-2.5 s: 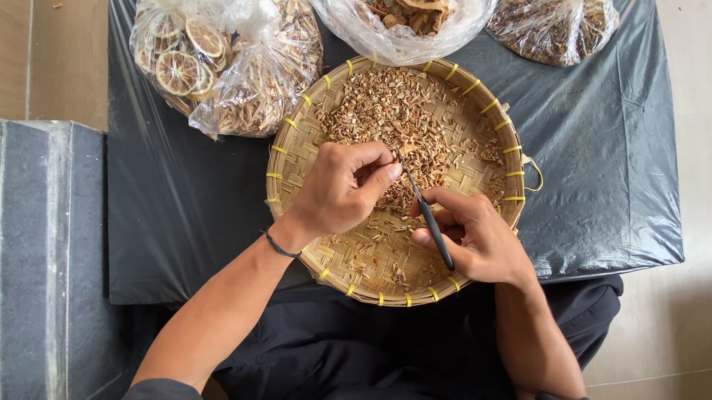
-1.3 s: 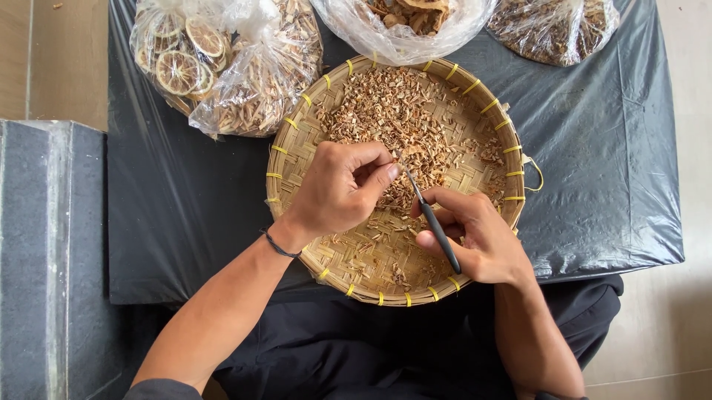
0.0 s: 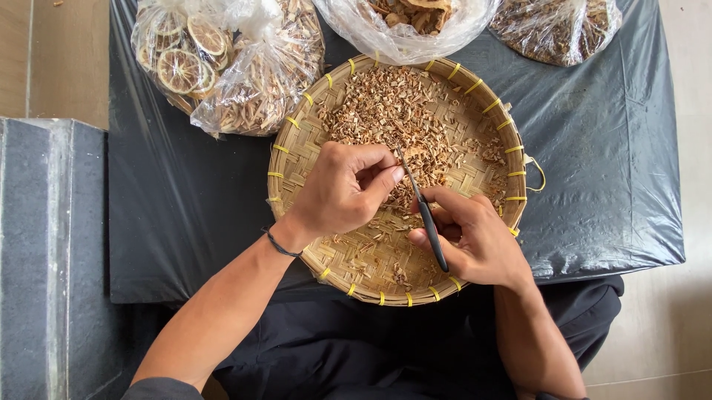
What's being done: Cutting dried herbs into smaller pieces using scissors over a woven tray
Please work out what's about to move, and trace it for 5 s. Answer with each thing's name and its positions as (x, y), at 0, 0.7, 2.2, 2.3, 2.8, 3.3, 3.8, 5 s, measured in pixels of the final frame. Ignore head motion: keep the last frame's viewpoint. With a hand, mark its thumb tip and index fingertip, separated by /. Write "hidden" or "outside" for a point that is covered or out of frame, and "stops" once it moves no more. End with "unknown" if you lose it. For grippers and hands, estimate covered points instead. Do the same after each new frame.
left hand: (395, 168)/(390, 193) (394, 170)/(388, 199) (398, 174)/(386, 204) (395, 170)/(384, 203) (396, 164)/(387, 201) (394, 173)/(383, 208) (394, 164)/(387, 197) (394, 170)/(390, 199)

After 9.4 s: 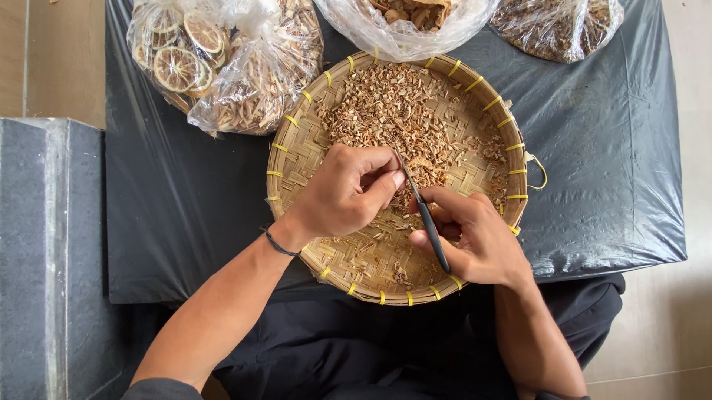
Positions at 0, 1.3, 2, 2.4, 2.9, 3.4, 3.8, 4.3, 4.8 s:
black-handled scissors: (424, 211) (446, 185) (436, 201) (424, 209) (425, 204) (427, 214) (435, 226) (432, 221) (432, 217)
thin dried herb strip: hidden hidden (392, 145) (395, 151) (396, 153) (399, 166) (394, 168) (400, 168) (405, 166)
left hand: (394, 171)/(390, 201) (390, 167)/(412, 163) (381, 136)/(399, 142) (386, 143)/(400, 147) (392, 160)/(401, 153) (395, 174)/(402, 168) (394, 174)/(395, 166) (402, 173)/(402, 176) (404, 169)/(407, 180)
right hand: (414, 238)/(405, 213) (426, 205)/(427, 187) (418, 227)/(415, 203) (414, 238)/(405, 209) (414, 232)/(409, 213) (417, 240)/(411, 223) (421, 241)/(416, 225) (422, 249)/(414, 226) (422, 242)/(416, 223)

